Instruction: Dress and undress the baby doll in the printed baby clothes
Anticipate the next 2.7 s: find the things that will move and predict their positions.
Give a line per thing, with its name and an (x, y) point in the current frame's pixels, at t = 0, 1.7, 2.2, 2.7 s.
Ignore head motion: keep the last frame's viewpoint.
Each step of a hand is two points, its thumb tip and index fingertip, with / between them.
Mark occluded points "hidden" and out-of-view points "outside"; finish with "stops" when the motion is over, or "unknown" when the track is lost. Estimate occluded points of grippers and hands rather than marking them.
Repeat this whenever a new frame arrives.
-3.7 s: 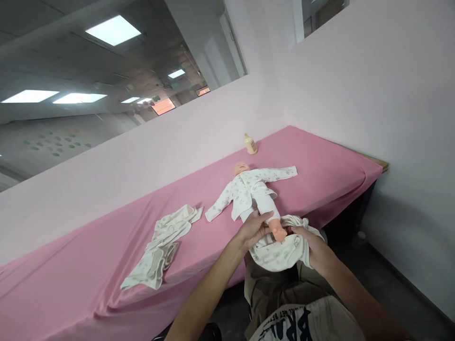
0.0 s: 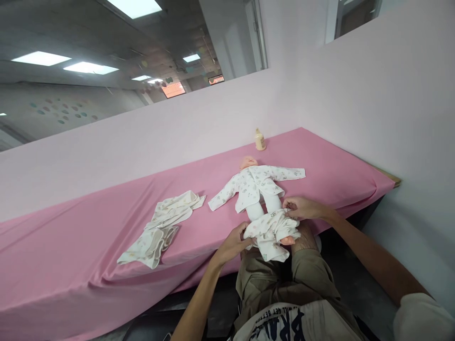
printed baby pants: (271, 233) (268, 223) stops
left hand: (257, 237)/(256, 231) (245, 204)/(237, 191) (235, 191)/(234, 191) (234, 181)/(239, 182)
right hand: (286, 214)/(285, 212) (277, 195)/(279, 200) (279, 193)/(276, 196) (249, 203)/(249, 201)

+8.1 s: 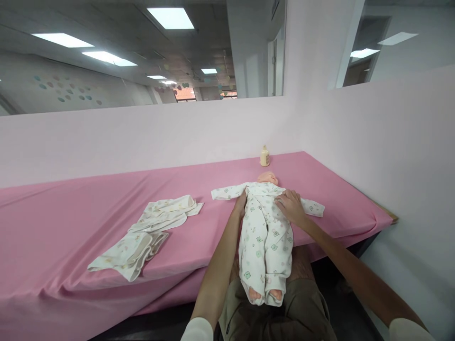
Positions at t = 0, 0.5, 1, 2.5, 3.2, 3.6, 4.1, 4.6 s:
printed long-sleeved baby shirt: (264, 191) (264, 191) (264, 191) (264, 191) (264, 191) (269, 199) stops
left hand: (248, 186)/(253, 188) (249, 189)/(253, 194) (246, 195)/(245, 199) (288, 214)/(289, 215) unknown
right hand: (277, 201)/(277, 202) (280, 194)/(279, 195) (290, 192)/(290, 195) (290, 208)/(289, 212) (291, 224)/(290, 225) (281, 213)/(277, 205) (286, 213)/(278, 210) (279, 223)/(280, 228)

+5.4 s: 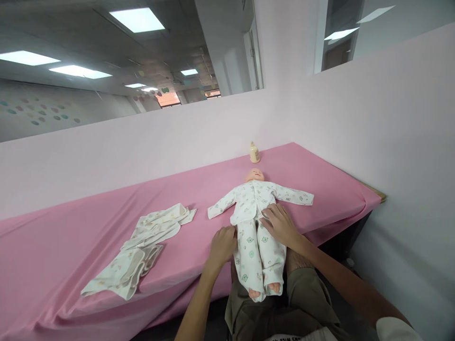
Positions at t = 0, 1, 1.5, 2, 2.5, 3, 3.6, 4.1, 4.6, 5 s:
left hand: (233, 233)/(235, 239) (264, 217)/(263, 203) (248, 184)/(250, 180) (250, 181)/(249, 188) (242, 182)/(244, 187) (251, 187)/(252, 188) (250, 187)/(253, 189) (250, 186)/(251, 188) (255, 196)/(259, 194) (253, 199)/(258, 197)
right hand: (263, 218)/(263, 218) (249, 181)/(252, 177) unknown

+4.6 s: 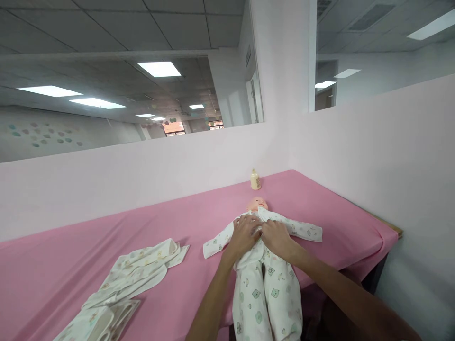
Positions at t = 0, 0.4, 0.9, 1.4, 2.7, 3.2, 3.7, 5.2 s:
printed long-sleeved baby shirt: (259, 233) (260, 234) (260, 235) (259, 232) (236, 251) (235, 253) (280, 230) (296, 231)
left hand: (261, 230)/(265, 228) (260, 233)/(265, 232) (246, 224)/(248, 226) (221, 229)/(219, 223) (214, 244)/(216, 247) (214, 245)/(216, 246) (214, 241)/(214, 238) (284, 227)/(288, 222)
right hand: (268, 232)/(264, 233) (268, 230)/(266, 232) (273, 228)/(276, 230) (302, 217)/(304, 219) (235, 234)/(230, 226) (231, 230)/(227, 230) (215, 247)/(210, 236) (292, 217)/(297, 216)

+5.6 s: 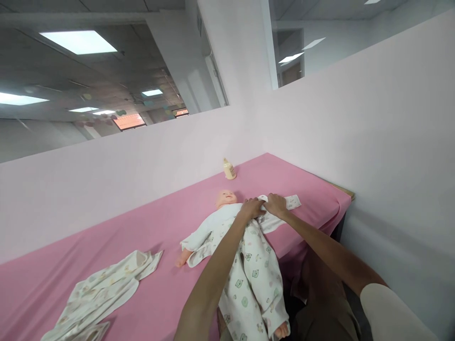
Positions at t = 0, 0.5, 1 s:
right hand: (268, 202)/(268, 202) (279, 204)/(278, 202) unknown

